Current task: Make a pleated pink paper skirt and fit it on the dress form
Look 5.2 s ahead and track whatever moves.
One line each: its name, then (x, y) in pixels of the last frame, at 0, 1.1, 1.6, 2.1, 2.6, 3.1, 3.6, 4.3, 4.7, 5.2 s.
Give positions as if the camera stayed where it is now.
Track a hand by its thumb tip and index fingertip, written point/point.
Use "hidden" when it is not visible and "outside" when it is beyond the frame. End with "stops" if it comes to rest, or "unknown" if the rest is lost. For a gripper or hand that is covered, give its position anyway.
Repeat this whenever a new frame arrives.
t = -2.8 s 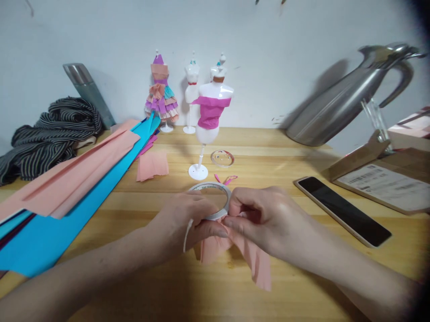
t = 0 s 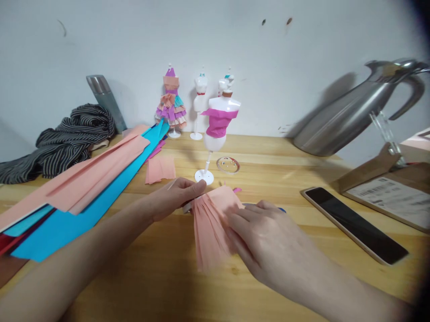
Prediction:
pleated pink paper strip: (216, 224) (221, 240) (216, 251) (216, 249) (226, 242) (221, 229) (233, 224) (225, 210) (238, 246) (238, 241)
white tape roll: (189, 206) (210, 202) (214, 211) (210, 212) (215, 205) (210, 197) (198, 180) (198, 179) (210, 194) (211, 195)
left hand: (210, 181)/(191, 206) (210, 208)/(203, 212) (201, 213)/(208, 214) (201, 214)/(204, 222) (213, 215)/(214, 222) (205, 209)/(210, 215) (207, 197)/(203, 212) (204, 194)/(206, 208) (203, 206)/(209, 213) (205, 207)/(211, 218)
right hand: (232, 227)/(235, 240) (222, 197)/(214, 188) (223, 210)/(228, 211) (228, 222)/(248, 224) (239, 221)/(257, 222) (245, 220)/(237, 217) (241, 217)/(238, 222) (245, 207)/(222, 204) (234, 213)/(248, 228) (240, 209)/(253, 225)

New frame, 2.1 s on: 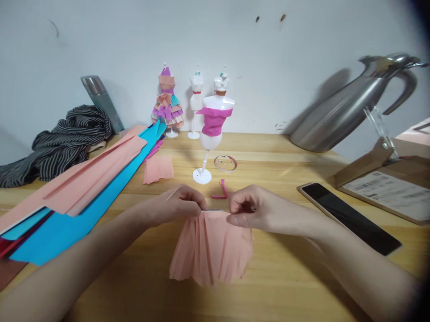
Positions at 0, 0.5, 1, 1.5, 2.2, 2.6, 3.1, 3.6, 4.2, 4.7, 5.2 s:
pleated pink paper strip: (212, 246) (222, 240) (217, 227) (229, 221) (222, 208) (233, 242) (234, 238) (243, 247) (242, 246) (231, 233) (231, 238)
white tape roll: (207, 210) (212, 203) (206, 196) (194, 179) (194, 178) (206, 193) (207, 193) (209, 197) (209, 196) (209, 193) (206, 193)
left hand: (198, 212)/(201, 220) (210, 213)/(210, 220) (202, 208)/(207, 214) (203, 196)/(200, 211) (200, 193)/(202, 207) (200, 205)/(206, 212) (201, 205)/(208, 216) (203, 211)/(209, 222) (208, 212)/(214, 224) (203, 207)/(211, 219) (201, 206)/(206, 219)
right hand: (225, 220)/(245, 221) (234, 219)/(252, 219) (241, 217)/(233, 214) (237, 214)/(234, 220) (241, 205)/(218, 202) (229, 211)/(243, 225) (236, 207)/(248, 222) (232, 217)/(240, 231) (226, 212)/(242, 229) (228, 222)/(238, 228) (232, 224)/(225, 222)

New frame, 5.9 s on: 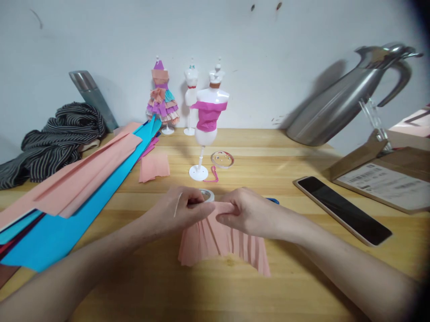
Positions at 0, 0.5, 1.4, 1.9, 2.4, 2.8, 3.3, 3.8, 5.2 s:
pleated pink paper strip: (222, 238) (220, 237) (212, 239) (217, 232) (225, 239) (230, 243) (233, 243) (229, 241) (227, 238)
left hand: (208, 205)/(190, 209) (202, 206)/(185, 206) (200, 209)/(187, 211) (201, 200)/(185, 204) (193, 198)/(195, 208) (200, 206)/(198, 214) (202, 211)/(203, 218) (203, 207)/(202, 214) (203, 208)/(201, 218)
right hand: (226, 217)/(233, 221) (224, 222)/(233, 218) (217, 219)/(215, 219) (223, 223)/(230, 222) (217, 209)/(230, 221) (215, 209)/(229, 220) (214, 211)/(220, 220) (222, 220)/(233, 222) (219, 210)/(226, 215)

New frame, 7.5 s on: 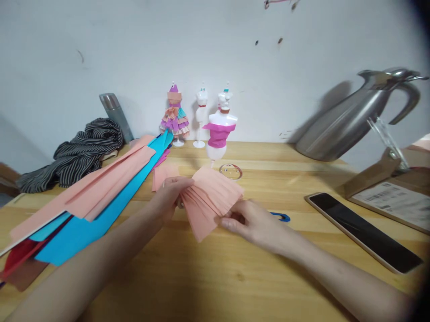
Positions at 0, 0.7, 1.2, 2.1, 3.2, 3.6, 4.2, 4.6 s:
pleated pink paper strip: (210, 200) (208, 221) (230, 226) (243, 216) (244, 213) (224, 230) (240, 249) (237, 250)
white tape roll: (181, 199) (198, 202) (215, 206) (218, 211) (199, 185) (209, 201) (218, 210) (218, 210)
left hand: (197, 182)/(186, 192) (206, 196)/(190, 204) (226, 223)/(206, 229) (219, 233)/(198, 231) (203, 191)/(194, 203) (209, 211)/(195, 213) (223, 219)/(210, 229) (229, 219)/(205, 225)
right hand: (215, 217)/(231, 229) (241, 243)/(259, 251) (238, 208)/(219, 185) (233, 195)/(235, 196) (260, 180)/(263, 181) (256, 210)/(235, 206) (244, 225)/(246, 232) (243, 225)/(240, 229)

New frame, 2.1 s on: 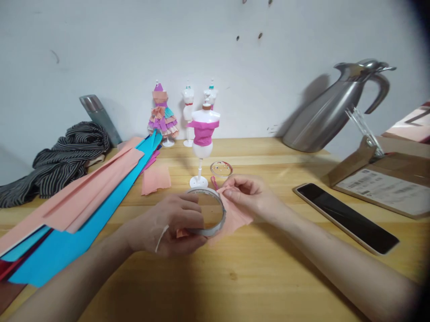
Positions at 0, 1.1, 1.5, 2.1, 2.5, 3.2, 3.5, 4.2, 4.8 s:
pleated pink paper strip: (230, 216) (231, 211) (213, 231) (229, 248) (227, 250) (230, 261) (227, 263) (226, 258) (229, 259)
white tape roll: (204, 212) (187, 186) (197, 202) (207, 210) (206, 210) (205, 213) (208, 215) stops
left hand: (206, 235)/(182, 235) (191, 192)/(183, 205) (198, 212)/(182, 216) (212, 220)/(200, 230) (217, 219)/(194, 227) (215, 221)/(194, 229) (214, 223)/(196, 229) (206, 222)/(191, 225) (205, 224)/(197, 232)
right hand: (220, 194)/(223, 195) (244, 177)/(248, 177) (243, 208)/(223, 205) (233, 224)/(236, 230) (232, 224)/(229, 228) (220, 225)/(233, 233) (221, 224)/(238, 235) (224, 225)/(235, 234) (232, 228)/(241, 234)

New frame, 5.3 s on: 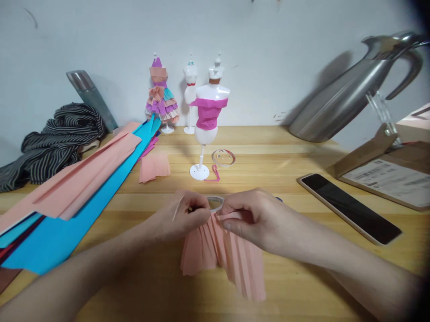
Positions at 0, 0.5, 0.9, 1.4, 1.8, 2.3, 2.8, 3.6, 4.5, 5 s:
pleated pink paper strip: (225, 250) (229, 250) (228, 242) (245, 255) (240, 259) (235, 257) (230, 254) (230, 258) (227, 262) (226, 260)
left hand: (207, 215)/(198, 222) (222, 214)/(195, 220) (214, 208)/(198, 219) (218, 210)/(196, 219) (221, 216)/(197, 222) (217, 229)/(200, 228) (205, 229)/(194, 224) (227, 224)/(197, 226) (224, 229)/(199, 226) (212, 228)/(200, 229)
right hand: (222, 218)/(229, 230) (225, 216)/(235, 226) (232, 219)/(244, 221) (238, 252)/(240, 234) (234, 258)/(239, 246) (227, 231)/(240, 231) (232, 223)/(244, 229) (232, 225)/(239, 233) (232, 227)/(241, 232) (233, 226)/(245, 232)

